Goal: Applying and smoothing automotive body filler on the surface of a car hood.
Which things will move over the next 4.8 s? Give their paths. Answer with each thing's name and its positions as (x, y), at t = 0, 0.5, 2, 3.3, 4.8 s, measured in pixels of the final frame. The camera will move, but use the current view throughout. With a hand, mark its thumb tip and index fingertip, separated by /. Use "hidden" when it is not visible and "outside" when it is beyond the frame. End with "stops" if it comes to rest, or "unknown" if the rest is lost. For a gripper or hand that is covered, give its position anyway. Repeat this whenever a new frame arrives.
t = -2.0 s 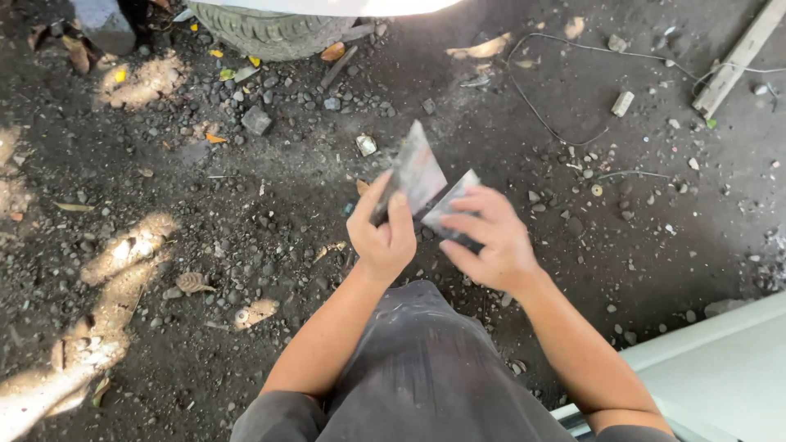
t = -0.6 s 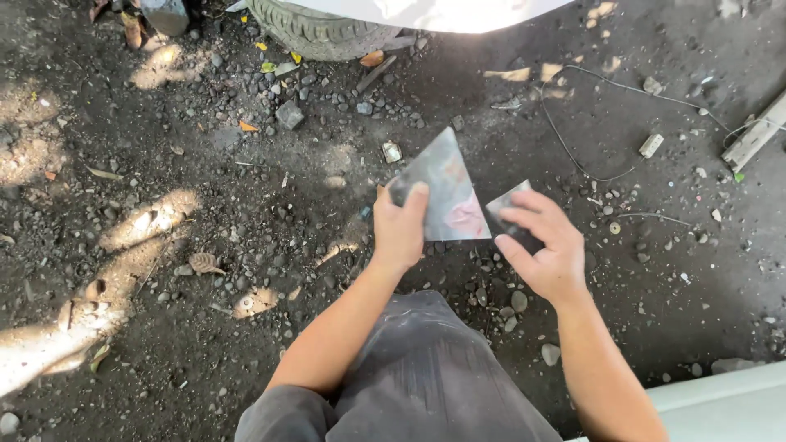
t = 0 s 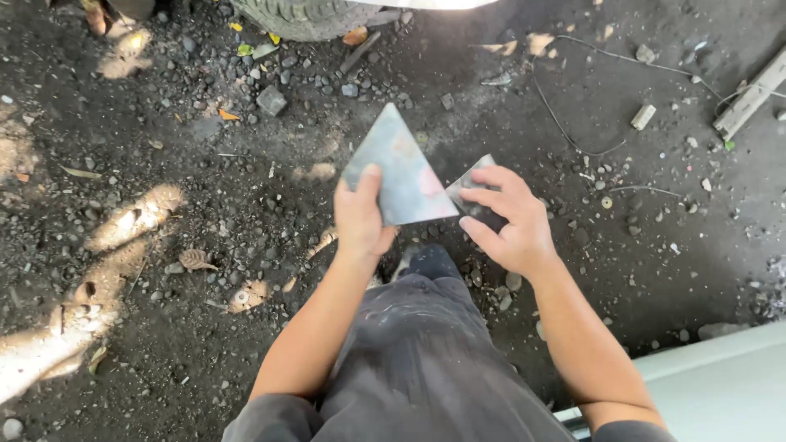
large metal putty spreader: (397, 172) (406, 94) outside outside outside
small metal putty spreader: (474, 187) (447, 81) outside outside outside
left hand: (380, 171)/(387, 157) (381, 84)/(383, 76) outside outside outside
right hand: (467, 230)/(468, 199) (456, 128)/(452, 94) outside outside outside

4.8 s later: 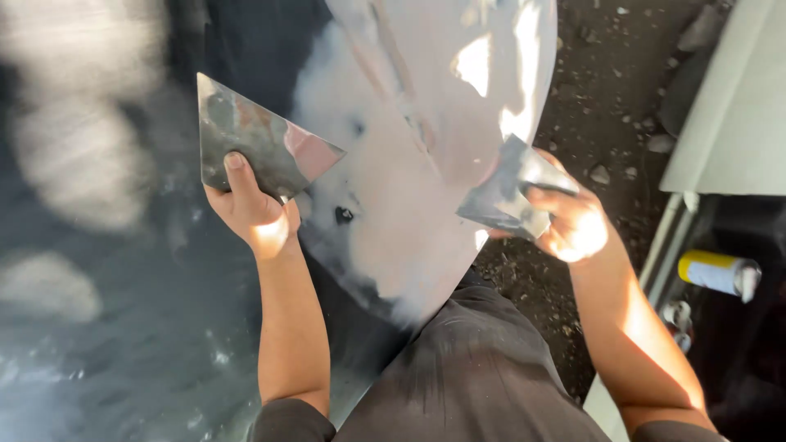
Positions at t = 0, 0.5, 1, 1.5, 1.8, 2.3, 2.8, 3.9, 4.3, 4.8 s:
large metal putty spreader: (258, 142) (296, 142) (300, 144) (283, 144) (278, 144) (270, 142) (275, 141) (276, 139) stops
small metal putty spreader: (513, 190) (423, 117) (398, 112) (374, 138) (411, 107) (383, 109) (386, 95) (422, 137) (413, 138) (422, 123)
left hand: (229, 157)/(235, 140) (267, 153)/(274, 137) (281, 162)/(289, 153) (258, 158)/(265, 146) (252, 157)/(261, 142) (243, 156)/(259, 137) (248, 155)/(261, 141) (247, 152)/(265, 131) (249, 152)/(266, 132) (256, 154)/(267, 137)
right hand: (551, 202)/(529, 169) (430, 137)/(414, 105) (407, 137)/(411, 101) (385, 171)/(389, 116) (414, 123)/(411, 90) (389, 142)/(394, 112) (393, 132)/(403, 113) (420, 158)/(421, 133) (409, 171)/(415, 143) (430, 138)/(424, 103)

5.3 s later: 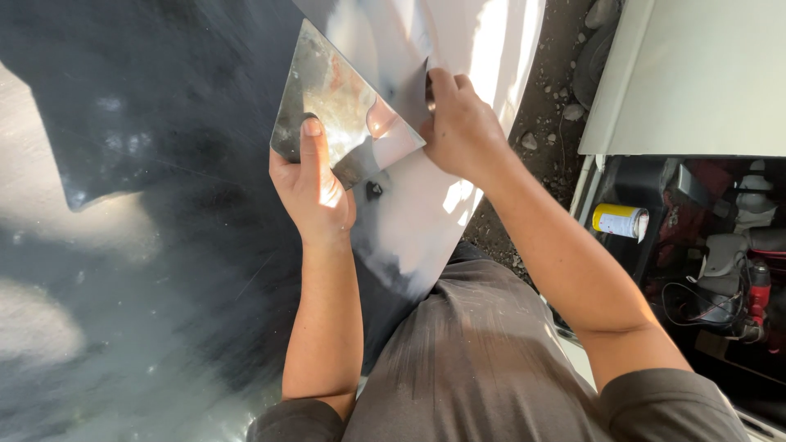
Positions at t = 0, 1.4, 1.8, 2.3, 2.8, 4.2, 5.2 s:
large metal putty spreader: (336, 108) (445, 245) (475, 309) (421, 429) outside outside outside
small metal putty spreader: (429, 88) (553, 245) (523, 292) (512, 373) outside outside outside
left hand: (309, 123)/(312, 108) (429, 268)/(422, 260) (476, 329)/(457, 313) outside outside outside outside
right hand: (434, 127)/(437, 87) (549, 269)/(545, 247) (538, 309)/(527, 313) (523, 373)/(508, 381) outside outside outside

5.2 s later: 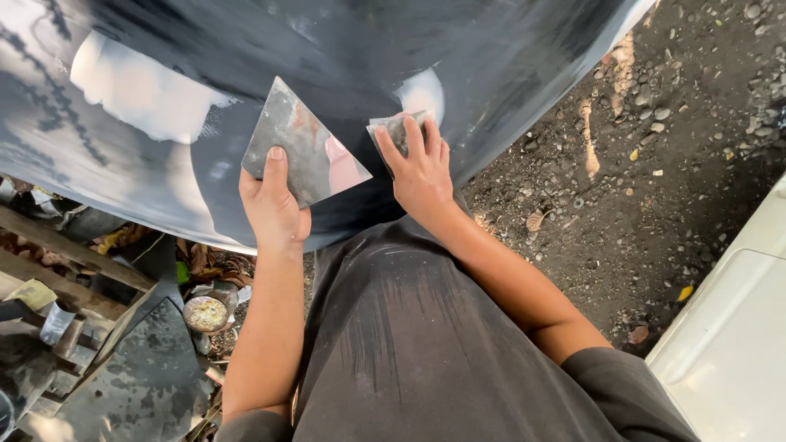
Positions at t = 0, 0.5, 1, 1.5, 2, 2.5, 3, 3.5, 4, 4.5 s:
large metal putty spreader: (298, 145) (294, 145) (294, 143) (301, 147) (305, 152) (301, 167) (312, 170) (321, 158) (311, 155) (311, 148)
small metal putty spreader: (399, 136) (402, 136) (397, 151) (426, 119) (426, 141) (431, 99) (422, 93) (453, 136) (423, 82) (425, 138)
left hand: (276, 149)/(277, 136) (270, 148)/(271, 135) (270, 145)/(270, 130) (278, 149)/(279, 135) (283, 157)/(284, 143) (282, 173)/(281, 158) (292, 176)/(289, 162) (300, 161)/(301, 147) (290, 158)/(292, 144) (291, 148)/(293, 133)
right hand: (403, 165)/(380, 130) (399, 174)/(379, 129) (395, 179)/(376, 145) (436, 150)/(404, 136) (440, 165)/(408, 149) (456, 128)/(416, 119) (439, 112)/(408, 110) (472, 164)/(439, 142) (432, 115)/(403, 84) (423, 168)/(408, 120)

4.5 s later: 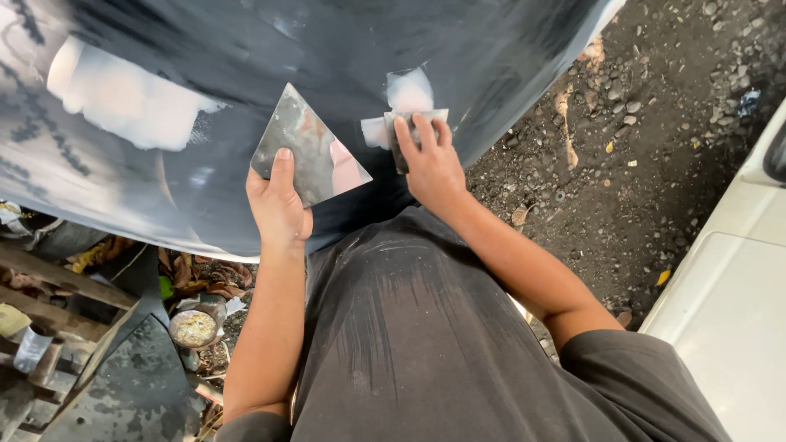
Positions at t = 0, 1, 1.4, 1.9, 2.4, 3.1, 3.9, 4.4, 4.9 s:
large metal putty spreader: (305, 150) (329, 147) (269, 138) (300, 143) (305, 140) (288, 150) (277, 148) (328, 166) (336, 169)
small metal putty spreader: (416, 136) (389, 166) (430, 115) (428, 98) (416, 165) (420, 117) (369, 151) (391, 158) (382, 171)
left hand: (284, 151)/(286, 136) (318, 156)/(322, 147) (247, 148)/(246, 133) (279, 152)/(282, 140) (285, 149)/(290, 137) (269, 158)/(276, 148) (255, 155)/(255, 138) (309, 176)/(301, 164) (317, 185)/(311, 169)
right hand: (414, 166)/(399, 119) (401, 205)/(380, 172) (438, 153)/(417, 113) (438, 137)/(419, 95) (414, 202)/(407, 153) (421, 147)/(404, 102) (393, 183)/(375, 143) (398, 187)/(387, 154) (425, 201)/(391, 186)

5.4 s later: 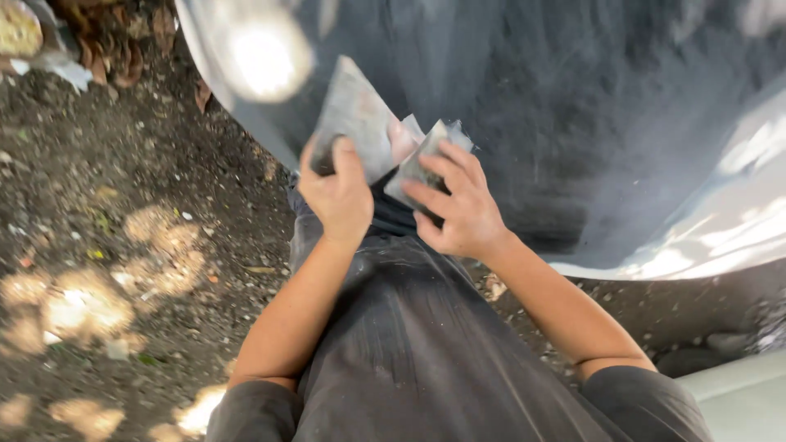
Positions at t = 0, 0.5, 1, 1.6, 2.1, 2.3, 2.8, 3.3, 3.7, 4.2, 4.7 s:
large metal putty spreader: (356, 125) (290, 184) (297, 184) (352, 136) (326, 87) (330, 65) (326, 52) (330, 61) (323, 64) (328, 58) (349, 68)
small metal putty spreader: (420, 169) (435, 121) (444, 122) (446, 150) (453, 158) (438, 144) (431, 149) (411, 184) (435, 139) (422, 149) (412, 190)
left hand: (343, 142)/(339, 132) (275, 200)/(276, 189) (282, 199)/(288, 191) (327, 142)/(328, 121) (299, 79)/(302, 60) (305, 49)/(311, 40) (306, 31)/(319, 18) (312, 39)/(321, 30) (303, 42)/(313, 32) (311, 37)/(321, 27) (335, 49)/(345, 40)
right hand: (422, 213)/(408, 187) (459, 150)/(433, 146) (467, 151)/(439, 145) (460, 182)/(438, 157) (425, 183)/(430, 157) (407, 165)/(415, 138) (395, 169)/(408, 138) (377, 197)/(397, 167) (398, 157)/(415, 122) (389, 173)/(400, 140) (382, 211)/(394, 179)

